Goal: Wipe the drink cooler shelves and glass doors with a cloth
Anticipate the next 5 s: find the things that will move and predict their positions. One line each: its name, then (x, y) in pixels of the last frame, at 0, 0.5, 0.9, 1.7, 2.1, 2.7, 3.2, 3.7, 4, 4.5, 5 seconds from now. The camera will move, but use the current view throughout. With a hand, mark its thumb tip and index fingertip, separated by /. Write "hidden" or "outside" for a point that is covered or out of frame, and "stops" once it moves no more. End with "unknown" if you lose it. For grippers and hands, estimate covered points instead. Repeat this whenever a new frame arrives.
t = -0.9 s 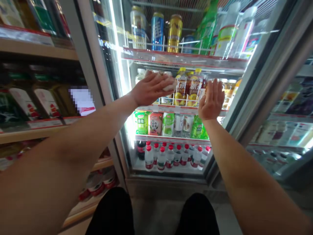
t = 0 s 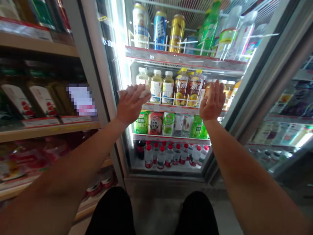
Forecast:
beige cleaning cloth: (138, 94) (143, 114) (142, 109) (142, 109) (143, 118) (158, 119) (171, 127) (177, 137) (174, 121) (160, 134) (141, 140)
left hand: (145, 107)/(154, 102) (144, 120)/(154, 115) (143, 118)/(154, 110) (143, 120)/(153, 112) (144, 129)/(155, 121) (159, 129)/(168, 123) (170, 134)/(179, 129) (177, 140)/(185, 137) (176, 133)/(183, 128) (160, 137)/(167, 134) (140, 141)/(147, 136)

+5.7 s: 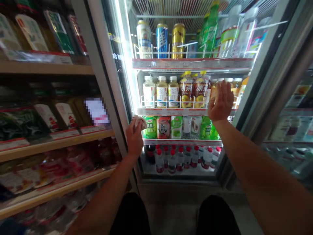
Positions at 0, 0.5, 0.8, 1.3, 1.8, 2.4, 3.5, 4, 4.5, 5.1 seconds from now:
beige cleaning cloth: (138, 123) (140, 112) (145, 113) (160, 107) (172, 108) (165, 107) (176, 119) (199, 111) (191, 128) (208, 119)
left hand: (141, 133)/(143, 124) (142, 121)/(145, 113) (145, 121)/(151, 111) (160, 116)/(169, 109) (171, 117)/(179, 112) (166, 117)/(173, 110) (172, 125)/(183, 120) (189, 118)/(194, 107) (186, 136)/(191, 127) (158, 120)/(155, 107)

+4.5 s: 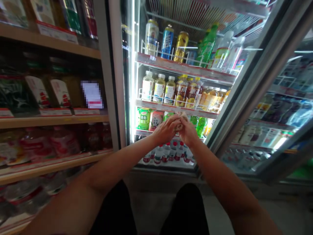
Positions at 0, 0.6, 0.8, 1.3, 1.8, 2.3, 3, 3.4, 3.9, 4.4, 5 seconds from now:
beige cleaning cloth: (180, 122) (195, 119) (202, 105) (197, 107) (188, 111) (178, 113) (178, 105) (181, 101) (173, 114) (187, 115) (206, 118)
left hand: (176, 129)/(181, 121) (153, 113)/(152, 101) stops
right hand: (182, 115)/(181, 114) (184, 125)/(184, 115) (193, 114)/(192, 104) (190, 114)/(187, 106) (186, 115)/(181, 108) (175, 116)/(171, 109) (174, 109)/(168, 103) (177, 104)/(173, 99) (172, 114)/(167, 110) (184, 118)/(179, 113) (200, 122)/(199, 115)

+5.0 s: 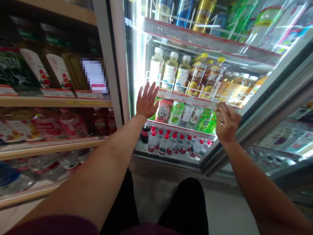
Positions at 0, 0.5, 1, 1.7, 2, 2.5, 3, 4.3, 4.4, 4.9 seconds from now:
beige cleaning cloth: (226, 112) (213, 113) (199, 92) (195, 63) (197, 52) (191, 47) (175, 62) (216, 71) (234, 57) (239, 74)
right hand: (217, 116)/(217, 108) (207, 116)/(207, 106) (200, 95)/(195, 84) (187, 78)/(184, 61) (189, 64)/(184, 49) (181, 63)/(176, 44) (173, 72)/(163, 60) (213, 78)/(206, 65) (223, 72)/(218, 56) (233, 84)/(229, 68)

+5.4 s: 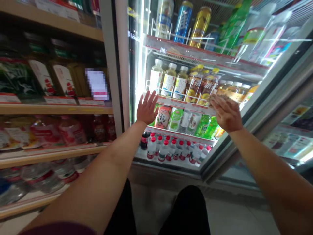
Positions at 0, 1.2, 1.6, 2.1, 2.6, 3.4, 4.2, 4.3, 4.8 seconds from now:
beige cleaning cloth: (222, 103) (201, 111) (185, 108) (171, 112) (167, 118) (180, 126) (203, 131) (201, 138) (212, 142)
right hand: (220, 105)/(214, 96) (200, 114)/(194, 105) (186, 112)/(177, 104) (172, 116)/(162, 111) (163, 127)/(156, 122) (178, 135)/(171, 129) (200, 136)/(193, 133) (200, 139)/(193, 137) (210, 145)/(202, 143)

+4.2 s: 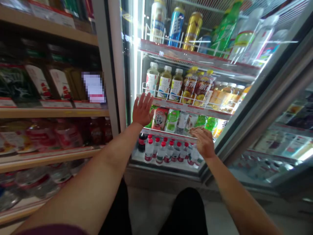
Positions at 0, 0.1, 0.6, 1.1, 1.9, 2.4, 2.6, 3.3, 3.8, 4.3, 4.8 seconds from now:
beige cleaning cloth: (199, 133) (198, 139) (209, 143) (222, 138) (222, 124) (194, 121) (187, 122) (161, 137) (146, 144) (151, 142) (170, 148)
right hand: (197, 137)/(189, 134) (197, 140)/(190, 139) (207, 146)/(199, 144) (218, 142)/(211, 138) (218, 128)/(212, 123) (195, 125)/(188, 120) (186, 127)/(179, 122) (157, 142)/(152, 139) (143, 150)/(139, 145) (149, 151)/(143, 146) (169, 151)/(162, 148)

